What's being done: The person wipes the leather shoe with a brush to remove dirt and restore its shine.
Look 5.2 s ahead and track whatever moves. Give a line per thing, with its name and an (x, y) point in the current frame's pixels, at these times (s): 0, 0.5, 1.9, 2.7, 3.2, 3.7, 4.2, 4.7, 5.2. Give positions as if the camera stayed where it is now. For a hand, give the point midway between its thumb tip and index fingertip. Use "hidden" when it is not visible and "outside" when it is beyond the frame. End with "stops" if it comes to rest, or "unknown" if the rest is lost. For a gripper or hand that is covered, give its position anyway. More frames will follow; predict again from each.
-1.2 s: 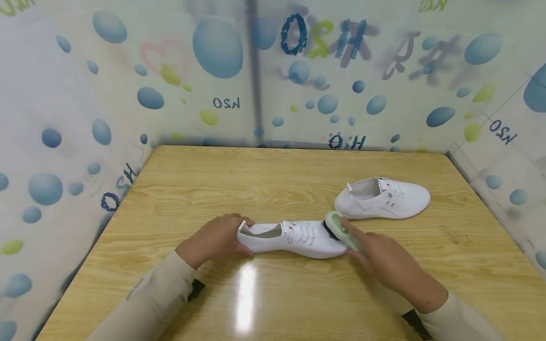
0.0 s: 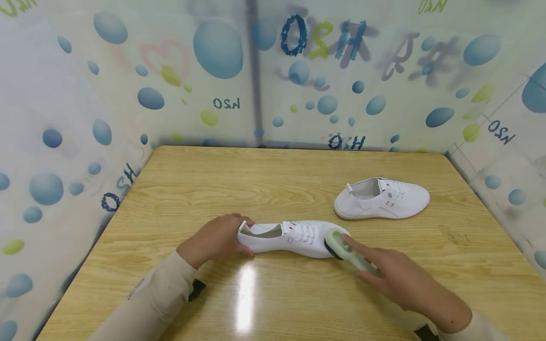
white leather shoe: (293, 239) (293, 239) (302, 238) (302, 247) (301, 253) (301, 252) (301, 254) (301, 253) (291, 238)
pale green shoe brush: (346, 250) (351, 236) (354, 223) (344, 240) (299, 242) (315, 242) (288, 242) (314, 241) (358, 238)
left hand: (249, 241) (248, 241) (256, 230) (258, 228) (255, 229) (256, 230) (255, 230) (256, 230) (246, 222)
right hand: (345, 254) (348, 241) (356, 227) (348, 243) (302, 245) (319, 246) (293, 244) (318, 246) (361, 244)

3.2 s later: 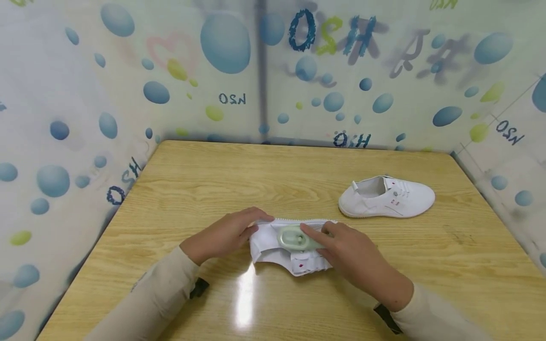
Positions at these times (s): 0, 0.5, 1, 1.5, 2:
white leather shoe: (305, 250) (305, 249) (305, 251) (306, 249) (296, 235)
pale green shoe brush: (304, 239) (321, 239) (293, 239) (319, 238) (363, 236)
left hand: (260, 225) (260, 226) (260, 226) (261, 226) (251, 218)
right hand: (307, 241) (324, 243) (298, 241) (323, 243) (366, 242)

